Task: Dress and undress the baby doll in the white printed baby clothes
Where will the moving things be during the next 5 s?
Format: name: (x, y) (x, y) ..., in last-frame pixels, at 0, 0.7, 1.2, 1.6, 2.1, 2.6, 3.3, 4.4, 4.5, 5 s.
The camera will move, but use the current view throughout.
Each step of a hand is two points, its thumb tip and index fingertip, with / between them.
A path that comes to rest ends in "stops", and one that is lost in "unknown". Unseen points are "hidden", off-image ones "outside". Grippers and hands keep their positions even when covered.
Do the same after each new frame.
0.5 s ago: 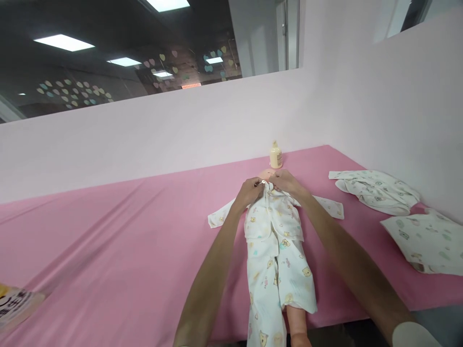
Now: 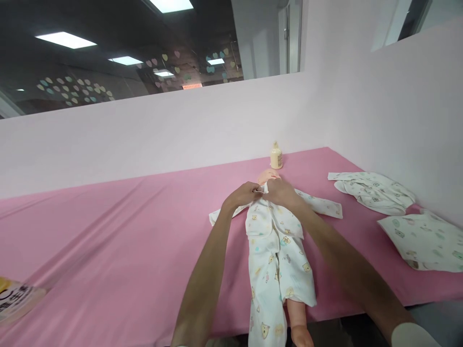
white baby shirt with yellow print: (273, 214) (273, 217) (273, 217) (274, 217) (272, 216) (272, 216) (273, 219) (272, 213) (272, 213) (293, 205)
left hand: (262, 196)/(259, 199) (263, 196)/(259, 202) (263, 197)/(260, 202) (264, 196)/(262, 200) (263, 196)/(254, 200) (264, 191)/(259, 197) (262, 207)/(266, 205) (265, 206)/(261, 209) (265, 206)/(260, 209) (241, 198)/(241, 203)
right hand: (267, 195)/(268, 192) (268, 196)/(265, 195) (268, 192)/(265, 193) (268, 193)/(269, 194) (270, 197)/(275, 196) (271, 197)/(275, 195) (274, 207)/(275, 207) (275, 205)/(275, 211) (276, 204)/(274, 210) (307, 195)/(307, 199)

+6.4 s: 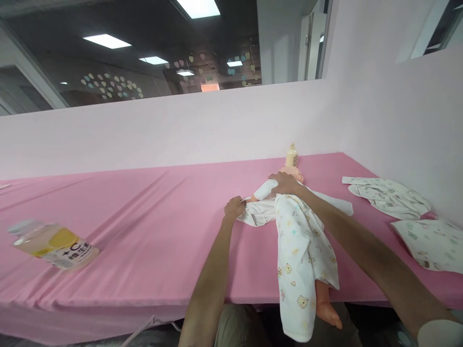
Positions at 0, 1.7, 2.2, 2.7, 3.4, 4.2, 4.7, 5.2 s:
white baby shirt with yellow print: (259, 212) hidden (324, 203) (328, 199) (349, 204) (336, 211) (355, 210) (355, 210)
baby doll: (295, 207) (298, 204) (304, 203) (295, 203) (288, 199) (288, 202) (292, 203) (295, 201)
right hand: (274, 190)/(269, 179) (306, 189)/(302, 185) (347, 203)/(344, 199) (385, 194)/(378, 189) (332, 199)/(332, 197) (343, 206)/(340, 205) (310, 195)/(307, 200) (305, 192)/(295, 195)

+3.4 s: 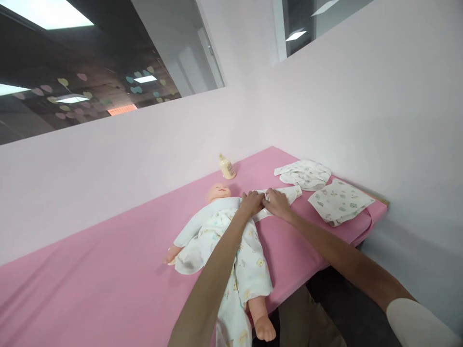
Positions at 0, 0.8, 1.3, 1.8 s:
white baby shirt with yellow print: (279, 198) (271, 209) (283, 203) (283, 203)
left hand: (263, 204)/(264, 201) (261, 201)/(260, 194) (203, 215)/(205, 224) (203, 227)/(214, 225)
right hand: (267, 199)/(266, 196) (276, 201)/(275, 201) (242, 207)/(241, 213) (234, 207)/(228, 214)

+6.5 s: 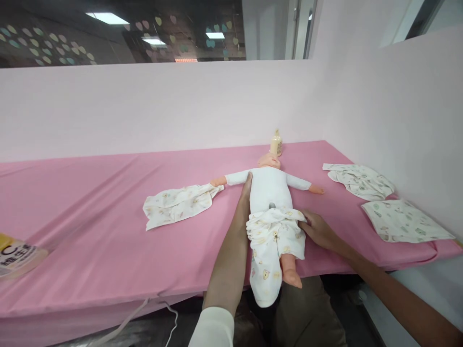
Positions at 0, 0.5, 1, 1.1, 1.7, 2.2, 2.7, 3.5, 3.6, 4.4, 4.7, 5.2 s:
white baby pants with yellow print: (273, 241) (277, 250) (275, 252) (275, 252) (281, 258) (287, 275) (287, 300) outside outside (317, 306) (337, 305) (326, 311)
right hand: (298, 223)/(293, 222) (300, 274)/(298, 233) (297, 294)/(294, 236) (294, 293)/(293, 238) (297, 288)/(295, 240) (302, 287)/(297, 257) (312, 310)/(298, 269) outside unknown

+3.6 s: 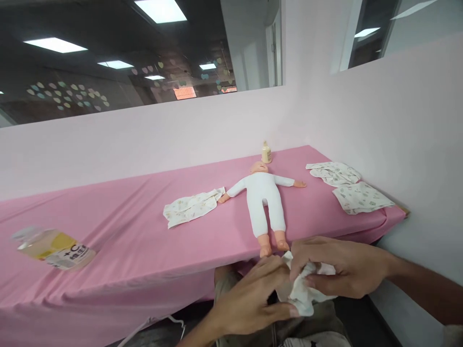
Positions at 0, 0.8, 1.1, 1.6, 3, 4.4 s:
white baby pants with yellow print: (304, 286) (265, 218) (270, 213) (260, 212) (279, 194) (293, 227)
left hand: (297, 325)/(299, 295) (244, 178)/(241, 186) (247, 180)/(238, 188) (240, 175)/(225, 182) (271, 170)/(255, 176) (286, 237)/(285, 220)
right hand: (309, 283)/(292, 281) (293, 180)/(294, 179) (296, 164)/(303, 164) (307, 163)/(322, 165) (278, 152)/(304, 156) (296, 158)/(297, 153)

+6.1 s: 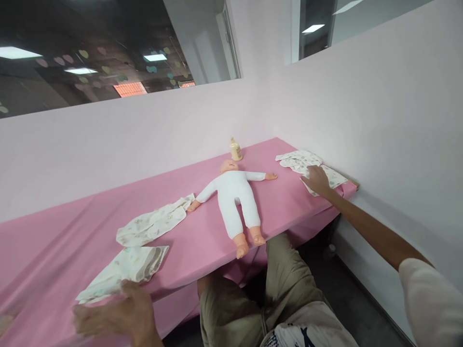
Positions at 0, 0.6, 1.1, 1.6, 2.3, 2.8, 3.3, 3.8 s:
white baby shirt with green print: (300, 160) (288, 158) (255, 145) (268, 218) (229, 191) (250, 187) (182, 239) (198, 297)
left hand: (161, 273)/(146, 261) (153, 274)/(116, 272) (235, 185)/(231, 173) (270, 227)/(258, 235) (225, 205)/(230, 211) (225, 202)/(229, 196) (212, 197)/(219, 187) (186, 255)/(175, 268)
right hand: (303, 176)/(306, 170) (301, 147)/(298, 149) (252, 37)/(259, 59) (204, 42)/(216, 67) (197, 49)/(211, 76) (231, 40)/(239, 66) (248, 188)/(241, 162) (235, 253)/(244, 242)

